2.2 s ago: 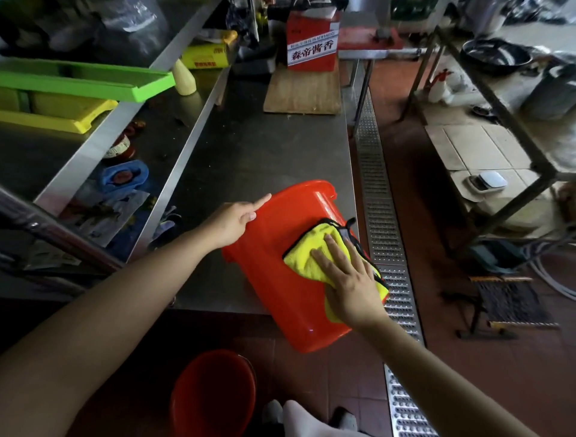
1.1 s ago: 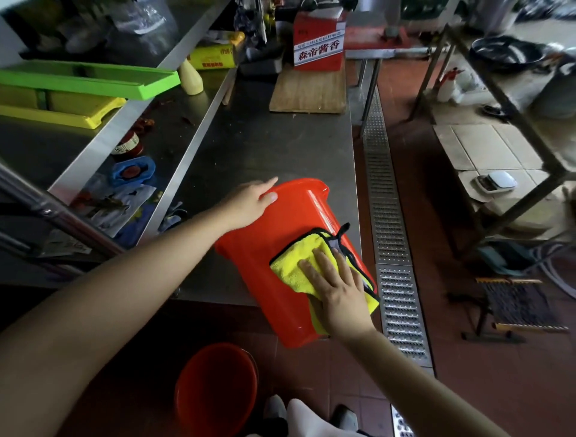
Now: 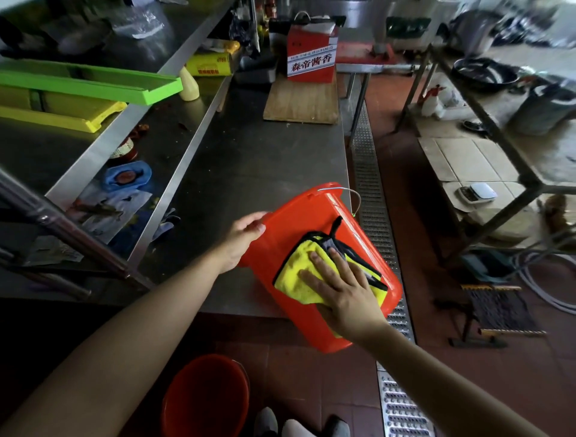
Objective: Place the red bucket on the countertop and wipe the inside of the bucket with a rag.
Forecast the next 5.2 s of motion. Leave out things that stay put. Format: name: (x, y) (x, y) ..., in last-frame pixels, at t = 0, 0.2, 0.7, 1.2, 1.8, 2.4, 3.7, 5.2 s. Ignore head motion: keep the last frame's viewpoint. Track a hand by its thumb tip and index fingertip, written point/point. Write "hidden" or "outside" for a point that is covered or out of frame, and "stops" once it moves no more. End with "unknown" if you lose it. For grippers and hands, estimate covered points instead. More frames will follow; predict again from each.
red plastic bucket: (320, 266) (316, 264) (310, 262) (312, 268) (310, 279) (304, 281) (313, 279) (319, 279)
yellow rag with black trim: (324, 272) (318, 268) (301, 237) (308, 240) (307, 253) (333, 232) (310, 285) (346, 323)
left hand: (264, 228)/(269, 215) (274, 212)/(279, 205) (282, 198)/(286, 188) (311, 191)/(304, 185) (303, 207)/(296, 207) (295, 209)/(285, 211) (310, 204)/(298, 204) (321, 196)/(313, 195)
right hand: (317, 304)/(304, 271) (310, 297)/(298, 266) (292, 258)/(282, 229) (299, 260)/(292, 228) (298, 272)/(292, 240) (325, 236)/(330, 218) (304, 311)/(287, 287) (343, 351)/(328, 323)

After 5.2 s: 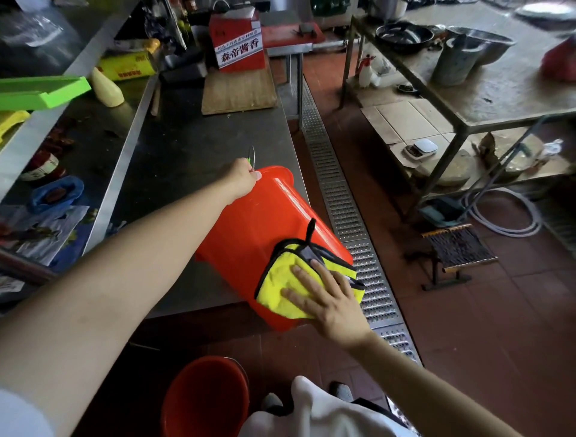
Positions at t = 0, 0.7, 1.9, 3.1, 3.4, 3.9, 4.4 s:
red plastic bucket: (273, 248) (268, 252) (261, 257) (261, 265) (259, 264) (265, 265) (257, 271)
yellow rag with black trim: (304, 281) (253, 232) (303, 272) (276, 246) (251, 225) (290, 270) (258, 226)
left hand: (259, 170)/(252, 172) (252, 180)/(244, 182) (242, 192)/(236, 194) (215, 210)/(213, 210) (203, 215)/(201, 213) (216, 207)/(223, 185) (208, 208)/(217, 190)
right hand: (308, 308)/(286, 284) (246, 252)/(231, 228) (306, 303)/(284, 271) (271, 265)/(258, 237) (249, 241)/(238, 216) (292, 298)/(277, 268) (252, 239)/(244, 214)

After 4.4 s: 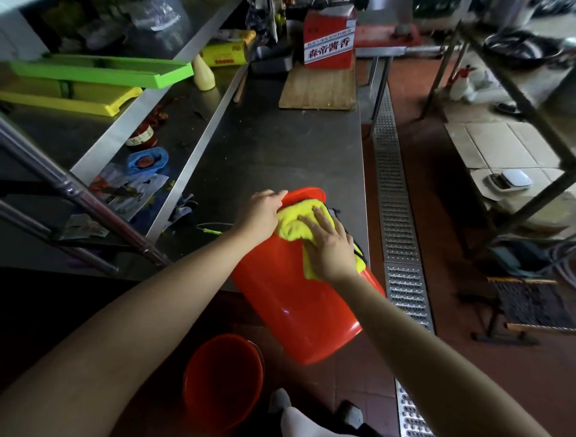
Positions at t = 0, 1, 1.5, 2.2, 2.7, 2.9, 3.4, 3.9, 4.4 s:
red plastic bucket: (302, 275) (297, 278) (295, 274) (332, 246) (300, 251) (296, 249) (293, 239) (289, 236) (289, 235)
yellow rag with black trim: (313, 231) (363, 303) (371, 306) (355, 208) (303, 213) (297, 208) (294, 197) (283, 193) (280, 197)
left hand: (270, 202)/(282, 187) (331, 330)/(321, 286) (349, 352)/(315, 295) (328, 218)/(306, 200) (280, 249)/(251, 208) (278, 270)/(251, 210) (282, 270)/(255, 222) (282, 264)/(261, 219) (281, 265)/(259, 218)
right hand: (305, 242)/(303, 216) (360, 324)/(356, 294) (378, 325)/(374, 298) (359, 235)/(342, 200) (296, 228)/(288, 202) (284, 225)/(278, 199) (291, 206)/(281, 185) (270, 205)/(267, 180) (271, 213)/(262, 189)

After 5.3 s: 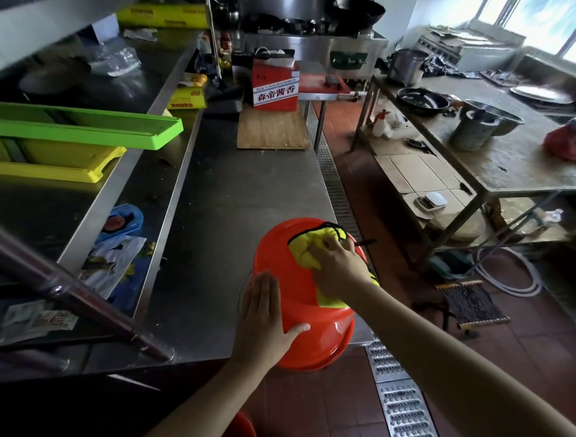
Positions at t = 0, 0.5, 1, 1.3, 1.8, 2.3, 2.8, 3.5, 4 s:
red plastic bucket: (306, 292) (308, 293) (309, 292) (307, 291) (312, 291) (310, 292) (308, 291) (316, 289) (317, 287)
yellow rag with black trim: (326, 257) (310, 266) (319, 269) (348, 263) (329, 286) (319, 293) (308, 276) (321, 268) (310, 239)
right hand: (316, 272)/(309, 249) (299, 277)/(286, 251) (311, 283)/(295, 259) (346, 277)/(330, 256) (326, 300)/(307, 279) (314, 306)/(287, 286) (300, 294)/(277, 267) (320, 282)/(292, 262) (307, 250)/(286, 233)

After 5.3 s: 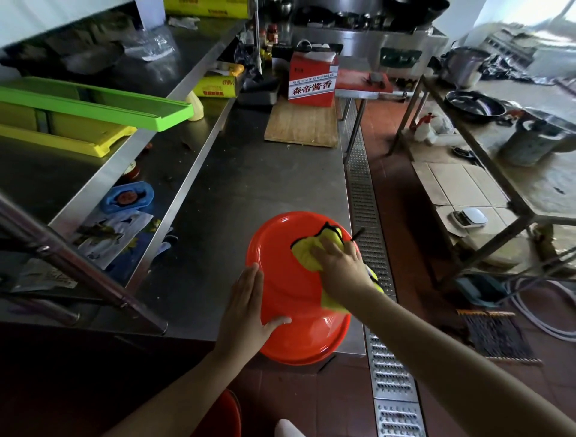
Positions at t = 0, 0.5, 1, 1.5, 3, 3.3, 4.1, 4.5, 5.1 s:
yellow rag with black trim: (328, 258) (339, 282) (289, 243) (338, 281) (265, 241) (301, 216) (327, 307) (271, 320) (219, 332)
left hand: (292, 317)/(259, 271) (293, 315)/(259, 268) (292, 314)/(260, 270) (293, 315)/(259, 267) (268, 301)/(269, 275) (282, 311)/(270, 279) (279, 308)/(269, 279) (228, 319)/(236, 304) (190, 329)/(197, 317)
right hand: (330, 268)/(312, 244) (345, 294)/(323, 274) (289, 246)/(267, 236) (343, 292)/(318, 272) (264, 244)/(246, 237) (303, 218)/(289, 207) (326, 334)/(310, 294) (280, 344)/(257, 308) (224, 348)/(212, 310)

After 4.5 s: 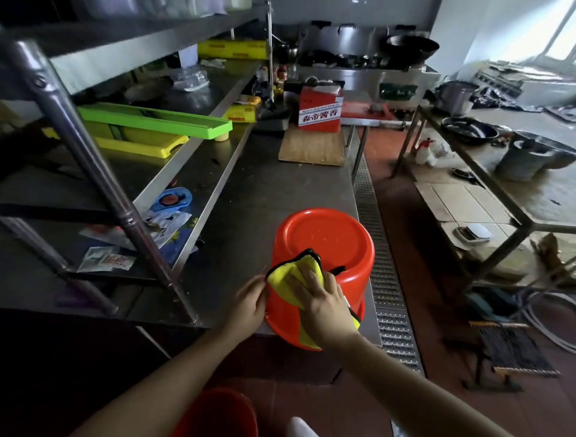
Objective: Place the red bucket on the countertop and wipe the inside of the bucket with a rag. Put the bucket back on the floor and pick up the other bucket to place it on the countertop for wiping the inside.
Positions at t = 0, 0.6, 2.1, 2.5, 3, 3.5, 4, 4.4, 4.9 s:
red plastic bucket: (320, 274) (320, 274) (320, 275) (326, 274) (348, 255) (358, 303) (343, 356) (348, 381) (342, 404)
yellow rag with black trim: (302, 288) (256, 305) (242, 319) stops
left hand: (265, 290)/(271, 278) (230, 301)/(234, 293) (290, 239)/(284, 228) (322, 263)/(292, 226) (340, 274)/(308, 223) (324, 281)/(307, 274) (343, 390)/(312, 332) (352, 349)/(346, 291) outside/(339, 420)
right hand: (310, 309)/(290, 280) (258, 321)/(248, 287) (304, 222)/(307, 207) (345, 258)/(365, 221) (370, 248)/(397, 222) (390, 271)/(383, 259) (346, 396)/(367, 328) (362, 399)/(367, 353) (409, 353)/(409, 364)

